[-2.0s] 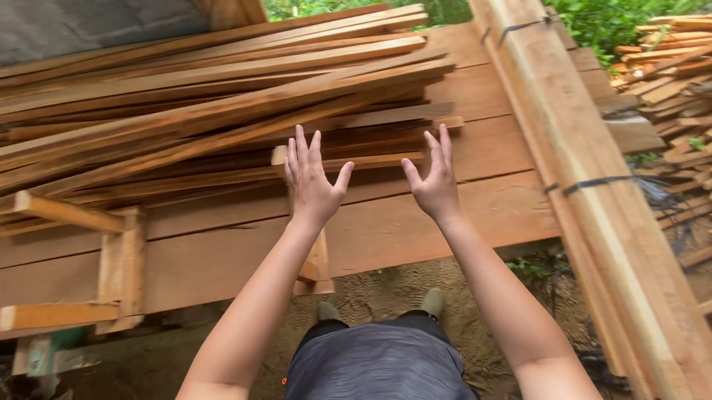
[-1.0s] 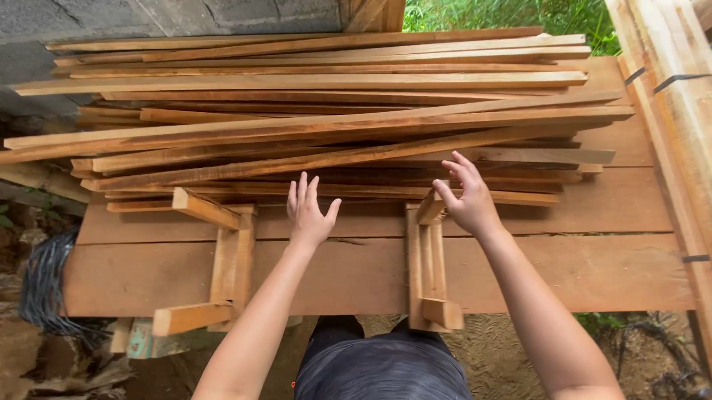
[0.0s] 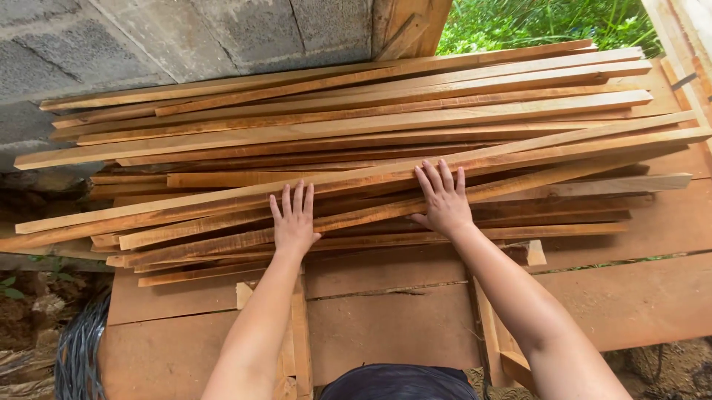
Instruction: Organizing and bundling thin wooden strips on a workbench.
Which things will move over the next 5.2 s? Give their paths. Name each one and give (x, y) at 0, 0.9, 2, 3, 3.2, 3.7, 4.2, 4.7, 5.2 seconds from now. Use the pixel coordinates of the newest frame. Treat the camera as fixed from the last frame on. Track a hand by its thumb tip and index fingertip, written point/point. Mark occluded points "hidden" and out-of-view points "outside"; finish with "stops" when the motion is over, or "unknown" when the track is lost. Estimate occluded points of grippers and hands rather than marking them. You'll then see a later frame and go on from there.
short orange wooden strip: (317, 177) (317, 177) (317, 177) (317, 177) (317, 177) (385, 188) (373, 201) (367, 271) (368, 286)
brown saw-marked wooden strip: (373, 213) (375, 207) (380, 204) (373, 123) stops
long pale wooden strip: (362, 174) (359, 180) (358, 187) (339, 66) stops
long orange-brown wooden strip: (362, 184) (359, 191) (358, 200) (344, 100) stops
left hand: (317, 237)/(307, 184) (313, 229)/(309, 175) (305, 222)/(308, 178) (328, 154)/(304, 128) (336, 180)/(318, 161) (328, 201)/(319, 187) (290, 213)/(281, 198) (337, 285)/(307, 275) (340, 304)/(326, 289)
right hand: (412, 219)/(420, 168) (401, 210)/(407, 157) (416, 209)/(411, 167) (414, 119)/(434, 92) (406, 159)/(429, 127) (411, 192)/(421, 174) (414, 206)/(436, 189) (425, 280)/(453, 264) (405, 302)/(425, 282)

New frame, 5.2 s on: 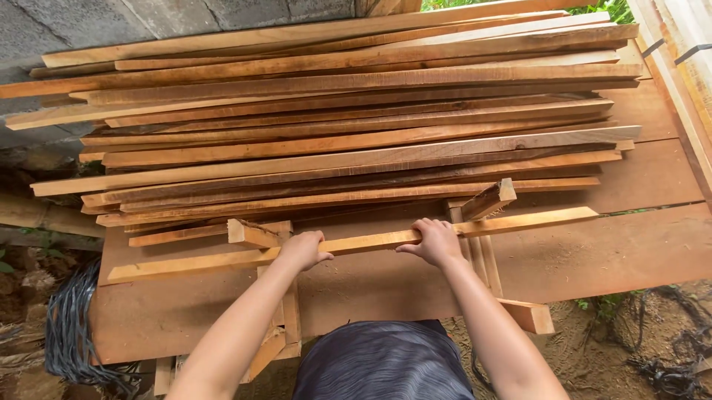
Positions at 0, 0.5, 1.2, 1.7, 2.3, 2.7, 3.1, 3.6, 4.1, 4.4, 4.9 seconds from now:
short orange wooden strip: (362, 242) (363, 249) (371, 310) stops
left hand: (335, 259)/(321, 247) (346, 267)/(337, 243) (348, 315)/(340, 302) (349, 318)/(339, 300) (350, 320)/(338, 304) (351, 322)/(343, 306) (359, 318)/(349, 302) (359, 312)/(349, 298) (360, 311)/(349, 299) (363, 304)/(355, 297) (355, 158)/(350, 153)
right hand: (398, 252)/(417, 235) (388, 253)/(397, 234) (398, 312)/(405, 293) (400, 313)/(408, 295) (399, 313)/(407, 295) (403, 312)/(411, 294) (395, 312)/(404, 293) (395, 305)/(404, 289) (394, 306)/(405, 292) (388, 278)/(396, 275) (395, 148)/(404, 135)

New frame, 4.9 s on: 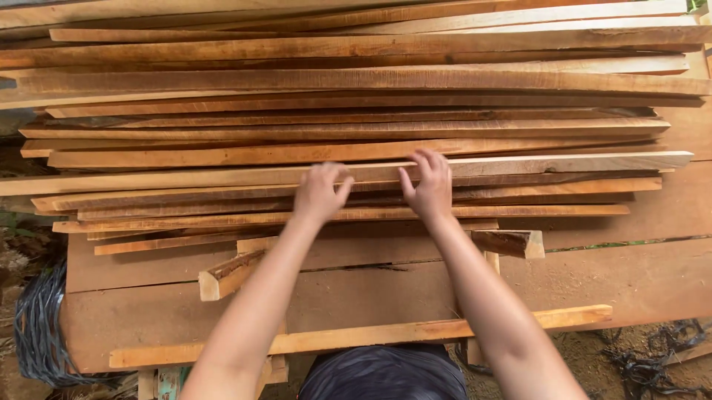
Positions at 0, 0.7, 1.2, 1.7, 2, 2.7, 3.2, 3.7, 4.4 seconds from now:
brown saw-marked wooden strip: (362, 80) (364, 101) (363, 129) (374, 232) (374, 325) (368, 311) (367, 332) (368, 329) (370, 325)
left hand: (352, 181)/(346, 172) (313, 122)/(286, 94) (299, 148)/(293, 123) (317, 245)/(304, 213) (330, 342)/(315, 312) (325, 316)/(317, 300) (348, 364)/(346, 346) (352, 363)/(350, 355) (352, 353)/(349, 350)
right hand: (400, 169)/(411, 154) (404, 115)/(426, 90) (419, 135)/(424, 109) (443, 242)/(453, 214) (419, 333)/(429, 304) (396, 311)/(401, 296) (377, 334)/(391, 315) (374, 336)/(385, 313) (368, 328)/(381, 310)

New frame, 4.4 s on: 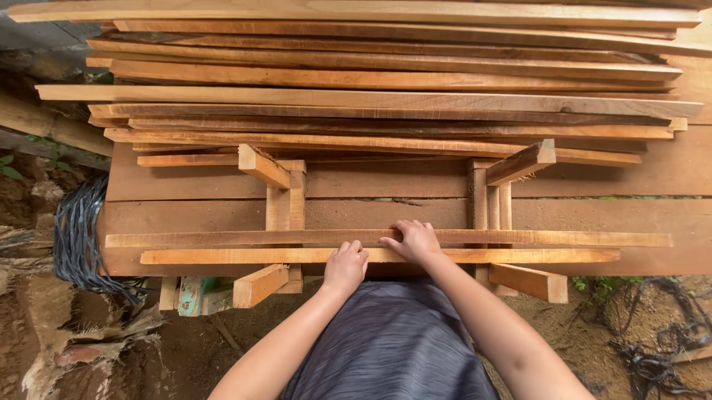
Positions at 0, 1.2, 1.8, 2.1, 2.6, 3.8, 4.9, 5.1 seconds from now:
short orange wooden strip: (378, 256) (390, 229) (384, 221) (386, 236) (388, 233) (384, 186) stops
brown saw-marked wooden strip: (384, 237) (386, 237) (387, 239) (389, 255) (390, 253) hidden hidden hidden
long cream wooden strip: (350, 10) (350, 10) (350, 10) (350, 10) (350, 10) (376, 21) (379, 55) (379, 55)
left hand: (364, 261)/(362, 259) (366, 244)/(366, 224) (373, 238)/(364, 215) (372, 255)/(365, 229) (375, 258)/(361, 231) (345, 42)/(326, 4) (339, 5)/outside (335, 11)/outside
right hand: (381, 239)/(394, 228) (410, 241)/(410, 222) (395, 233)/(405, 213) (395, 249)/(405, 228) (389, 247)/(411, 236) (425, 35)/(445, 6) (460, 1)/outside (461, 21)/outside

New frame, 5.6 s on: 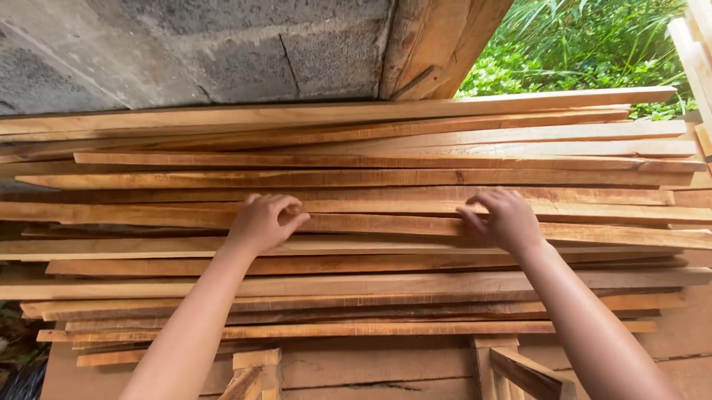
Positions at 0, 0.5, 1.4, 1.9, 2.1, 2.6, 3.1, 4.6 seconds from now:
wooden strip with pointed end: (362, 179) (366, 182) (348, 279) (355, 308) (353, 302) (371, 288) (371, 353) outside
square-ended orange wooden strip: (384, 161) (385, 160) (361, 283) (370, 310) (370, 260) (374, 188) stops
left hand: (307, 223)/(297, 208) (321, 192)/(294, 155) (295, 299)/(284, 263) (295, 334)/(281, 301) (282, 282)/(281, 265) (320, 295)/(316, 274) (293, 356)/(296, 344) outside
right hand: (460, 212)/(473, 207) (424, 190)/(446, 162) (457, 285)/(464, 255) (437, 331)/(455, 299) (437, 285)/(451, 255) (420, 294)/(420, 274) (447, 364)/(452, 326) outside

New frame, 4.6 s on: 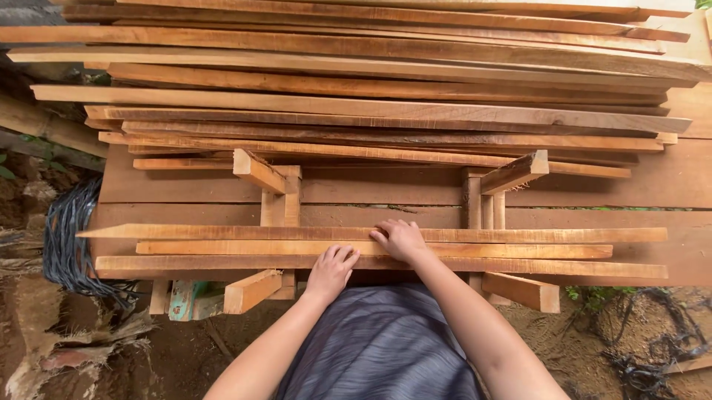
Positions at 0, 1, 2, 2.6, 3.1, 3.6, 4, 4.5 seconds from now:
right hand: (372, 233)/(378, 226) (366, 232)/(381, 226) (358, 242)/(382, 236) (357, 233)/(381, 235) stops

